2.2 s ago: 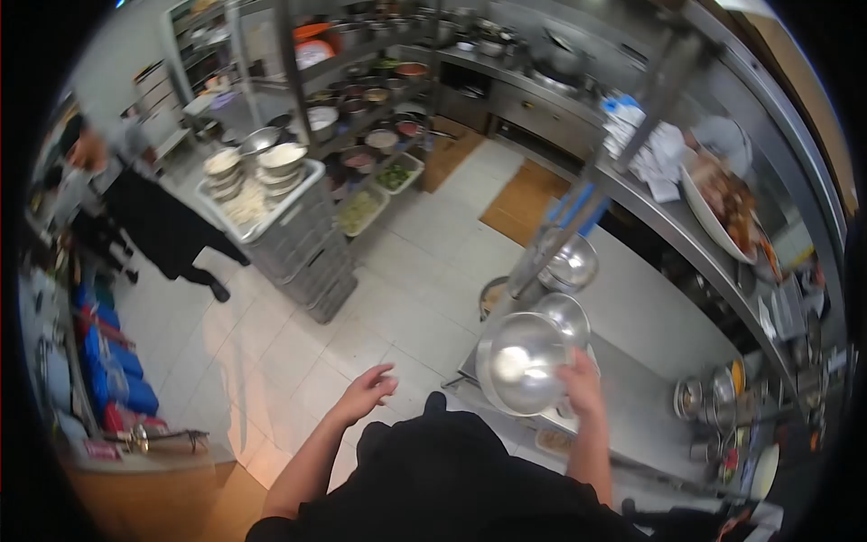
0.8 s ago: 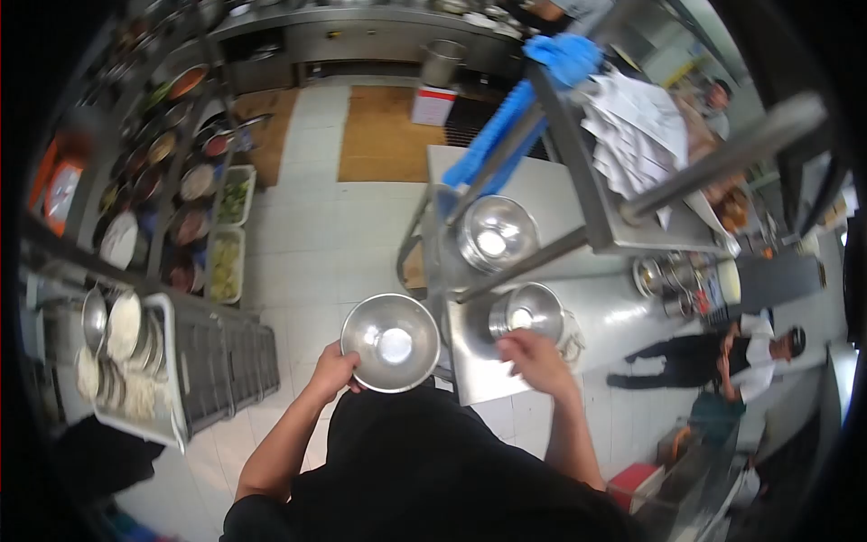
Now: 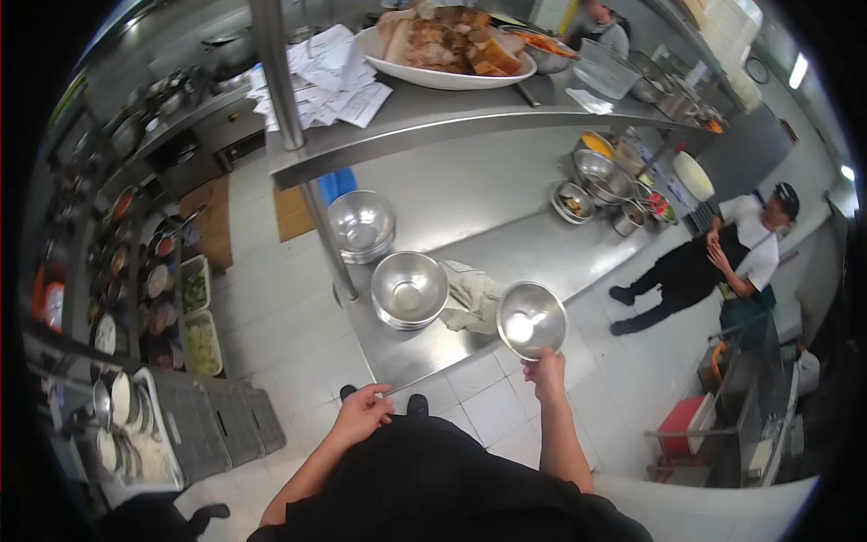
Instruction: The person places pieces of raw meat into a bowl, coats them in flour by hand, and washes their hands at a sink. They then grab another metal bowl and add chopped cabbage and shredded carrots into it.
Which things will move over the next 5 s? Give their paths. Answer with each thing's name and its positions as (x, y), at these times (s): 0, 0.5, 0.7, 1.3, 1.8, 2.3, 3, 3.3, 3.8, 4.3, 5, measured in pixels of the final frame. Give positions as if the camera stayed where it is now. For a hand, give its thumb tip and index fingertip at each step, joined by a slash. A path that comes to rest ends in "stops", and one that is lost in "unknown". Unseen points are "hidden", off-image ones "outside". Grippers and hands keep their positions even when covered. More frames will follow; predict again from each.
steel mixing bowl: (531, 320) (453, 219) (369, 213) (356, 224) stops
steel mixing bowl: (409, 286) (409, 286) (409, 286) (409, 286) (416, 287) (417, 285) (357, 224) (350, 213) (375, 206) (196, 351) (160, 331)
left hand: (388, 398)/(389, 386) (321, 452)/(317, 451) (321, 524)/(319, 522) (311, 463)/(308, 466) (313, 422)/(310, 426) (325, 421)/(324, 424) (326, 470)/(322, 477) (321, 478)/(321, 485) (246, 438)/(247, 438) (188, 369)/(191, 360) (150, 343)/(155, 349)
right hand: (537, 345)/(529, 345) (474, 244)/(466, 244) (445, 206)/(445, 204) (469, 247)/(479, 245) (450, 274)/(446, 264) (437, 258)/(440, 251) (385, 221)/(396, 212) (382, 192)/(383, 183) (412, 211)/(429, 192) (202, 331)/(207, 331) (156, 316)/(158, 315)

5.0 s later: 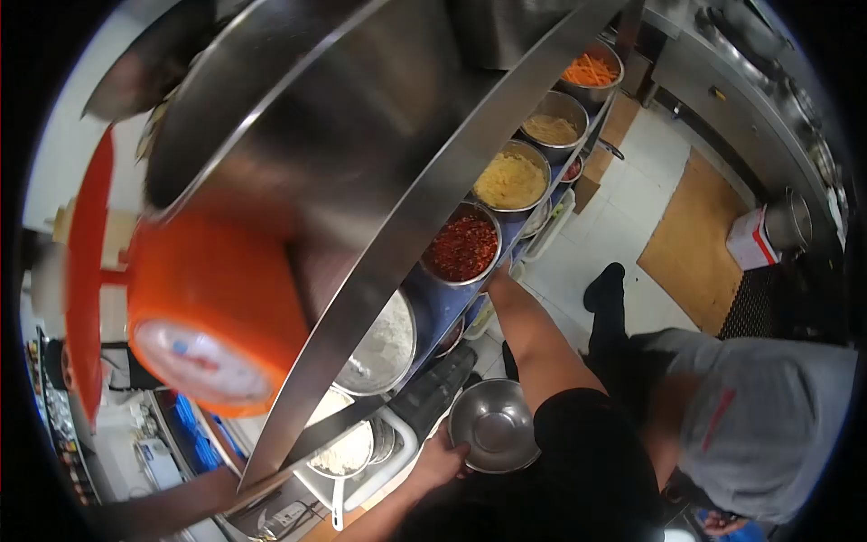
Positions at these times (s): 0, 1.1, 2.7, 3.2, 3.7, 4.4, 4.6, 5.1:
steel mixing bowl: (494, 425) (489, 402) (494, 321) (515, 328) (499, 336) (504, 332) (501, 334) (503, 345)
raw pink meat pieces: hidden (505, 266) (490, 318) (520, 326) (502, 334) (507, 330) (501, 331) (506, 346)
left hand: (466, 443)/(457, 421) (466, 412)/(463, 393) (491, 343)/(485, 328) (500, 340)/(488, 337) (493, 353)/(477, 351) (487, 351)/(480, 351) (481, 353)/(478, 352) (486, 366)/(475, 365)
right hand: (475, 264)/(477, 257) (543, 228)/(532, 228) (487, 326)/(476, 319) (474, 291)/(470, 279) (472, 244)/(470, 234) (489, 320)/(480, 318) (478, 273)/(467, 262) (489, 317)/(484, 317)

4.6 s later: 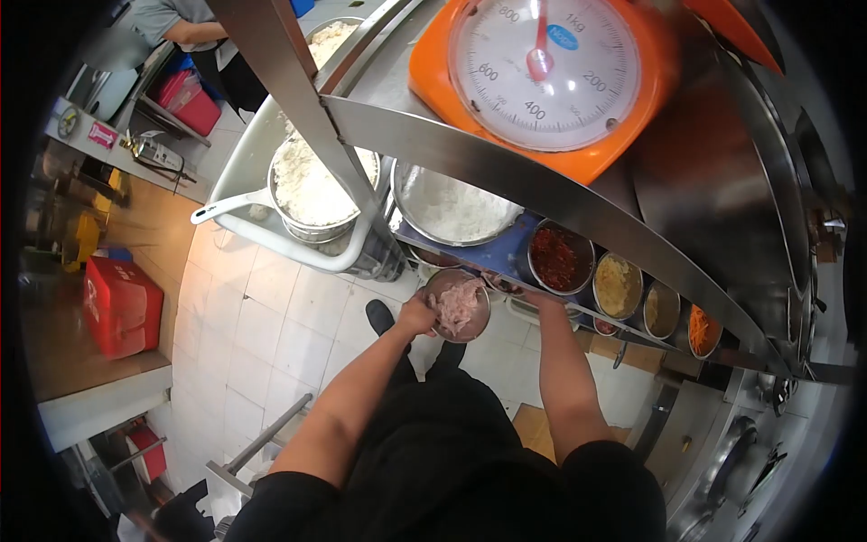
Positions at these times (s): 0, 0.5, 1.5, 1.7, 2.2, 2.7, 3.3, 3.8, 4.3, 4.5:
steel mixing bowl: (454, 306) (448, 314) (434, 369) (481, 402) hidden hidden hidden hidden hidden hidden
raw pink meat pieces: (459, 306) (451, 318) (444, 367) (530, 402) hidden hidden hidden hidden hidden hidden
left hand: (439, 296)/(433, 291) (432, 307)/(425, 294) (384, 373)/(399, 338) (313, 448)/(352, 307) unknown
right hand: (512, 271)/(516, 258) (475, 293)/(473, 288) (503, 296)/(507, 276) (517, 321)/(522, 309) (545, 412)/(542, 412) (547, 391)/(546, 385) unknown

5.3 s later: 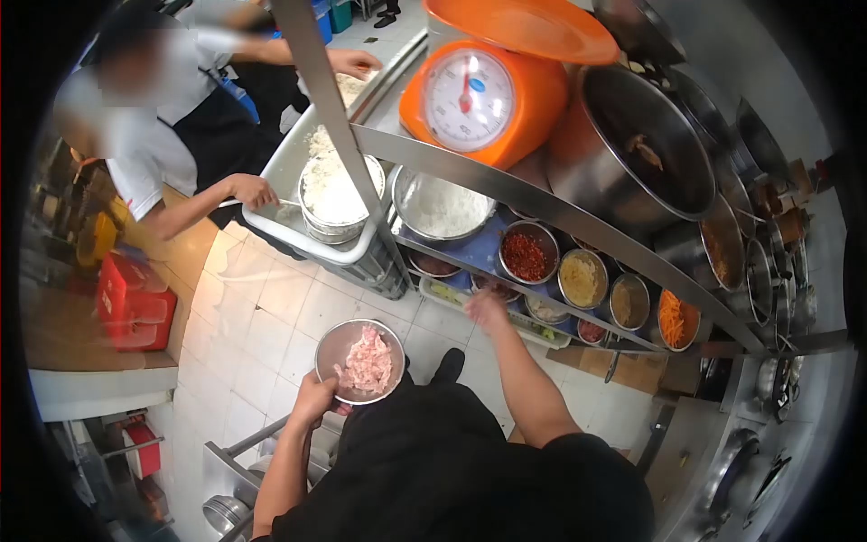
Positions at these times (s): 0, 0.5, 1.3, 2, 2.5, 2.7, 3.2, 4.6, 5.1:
steel mixing bowl: (359, 362) (417, 311) (417, 294) (396, 469) (292, 476) (245, 478) (152, 455) outside outside
raw pink meat pieces: (366, 362) (398, 312) (377, 282) (363, 500) (255, 486) (214, 487) (141, 455) outside outside
handful of white flour: hidden (437, 209) (445, 260) (400, 474) hidden hidden hidden hidden hidden
left hand: (336, 380)/(343, 372) (384, 316)/(389, 303) (391, 284)/(406, 279) (381, 456)/(381, 452) (289, 464)/(299, 467) (244, 466)/(258, 470) (155, 454)/(161, 449) outside outside
right hand: (472, 290)/(471, 289) (418, 179)/(431, 173) (436, 249)/(451, 243) (368, 455)/(400, 461) (284, 475)/(307, 492) (238, 457)/(260, 481) (161, 454)/(166, 470) outside outside

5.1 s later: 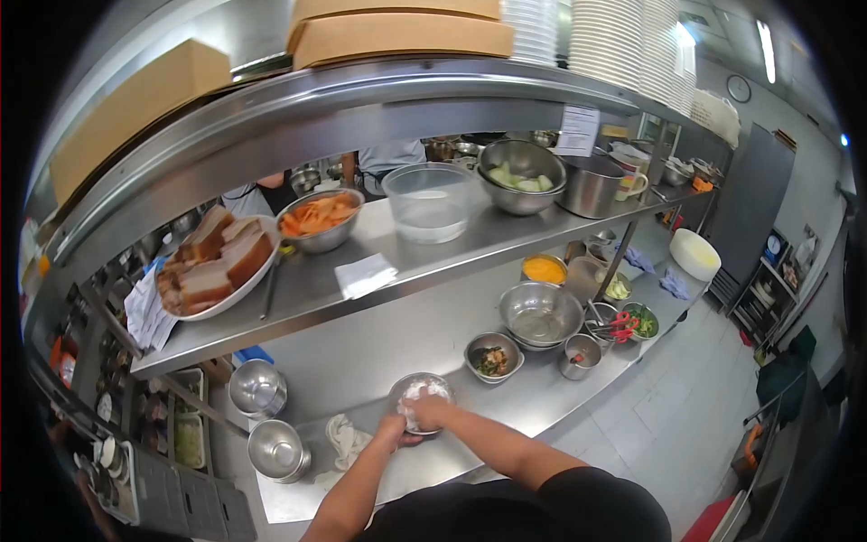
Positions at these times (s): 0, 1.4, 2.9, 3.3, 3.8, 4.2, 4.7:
steel mixing bowl: (421, 402) (409, 398) (306, 393) (306, 393) hidden hidden hidden
steel mixing bowl: (275, 449) (275, 449) (194, 505) (164, 488) (159, 439) (159, 409) (161, 405)
raw pink meat pieces: (419, 402) (390, 411) (140, 422) hidden hidden hidden hidden
left hand: (408, 415)/(415, 411) (245, 457)/(238, 455) (182, 515)/(186, 515) (157, 497)/(161, 497) (150, 438)/(153, 440) (148, 407)/(151, 410) (153, 405)/(155, 407)
right hand: (421, 417)/(408, 397) (407, 402)/(392, 382) (138, 432)/(140, 430) (130, 427)/(128, 429) (149, 380)/(150, 376) (157, 378)/(159, 378) (142, 366)/(144, 367)

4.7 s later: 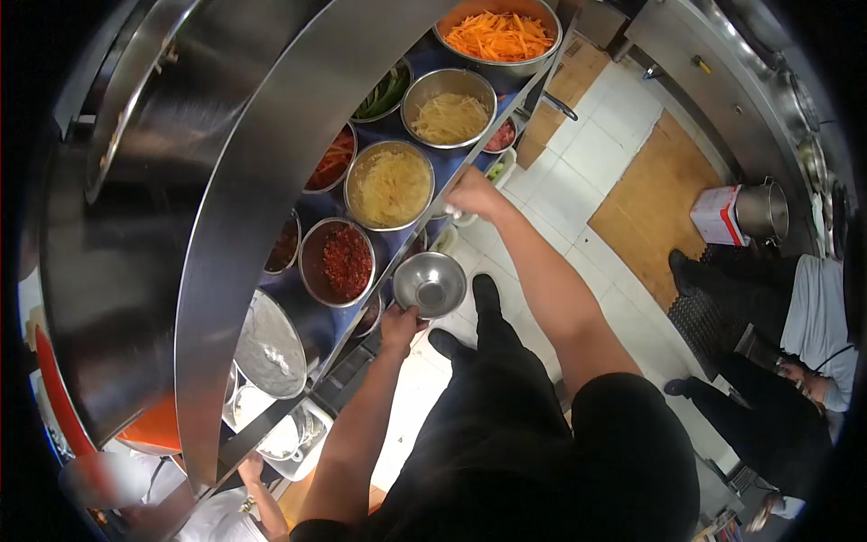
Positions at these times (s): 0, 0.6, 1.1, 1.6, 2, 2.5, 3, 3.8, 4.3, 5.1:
steel mixing bowl: (429, 285) (438, 291) (432, 303) (427, 288) (430, 300) (431, 307) (432, 284) (455, 296) (475, 259) (459, 340)
pale raw seafood pieces: (454, 210) (436, 287) (424, 306) (426, 288) (429, 300) (430, 306) (432, 280) (454, 291) (474, 251) (456, 342)
left hand: (416, 304)/(416, 299) (421, 309)/(422, 305) (415, 320)/(415, 316) (413, 307)/(411, 302) (415, 317)/(414, 315) (416, 323)/(416, 320) (419, 303)/(419, 299) (440, 311)/(438, 311) (458, 274)/(459, 270) (437, 363)/(441, 358)
right hand: (440, 189)/(438, 183) (439, 269)/(433, 260) (432, 314)/(428, 306) (443, 193)/(447, 188) (444, 192)/(449, 187) (439, 184)/(442, 174) (461, 165)/(463, 161) (442, 116)/(438, 111) (483, 246)/(475, 235) (458, 316)/(461, 309)

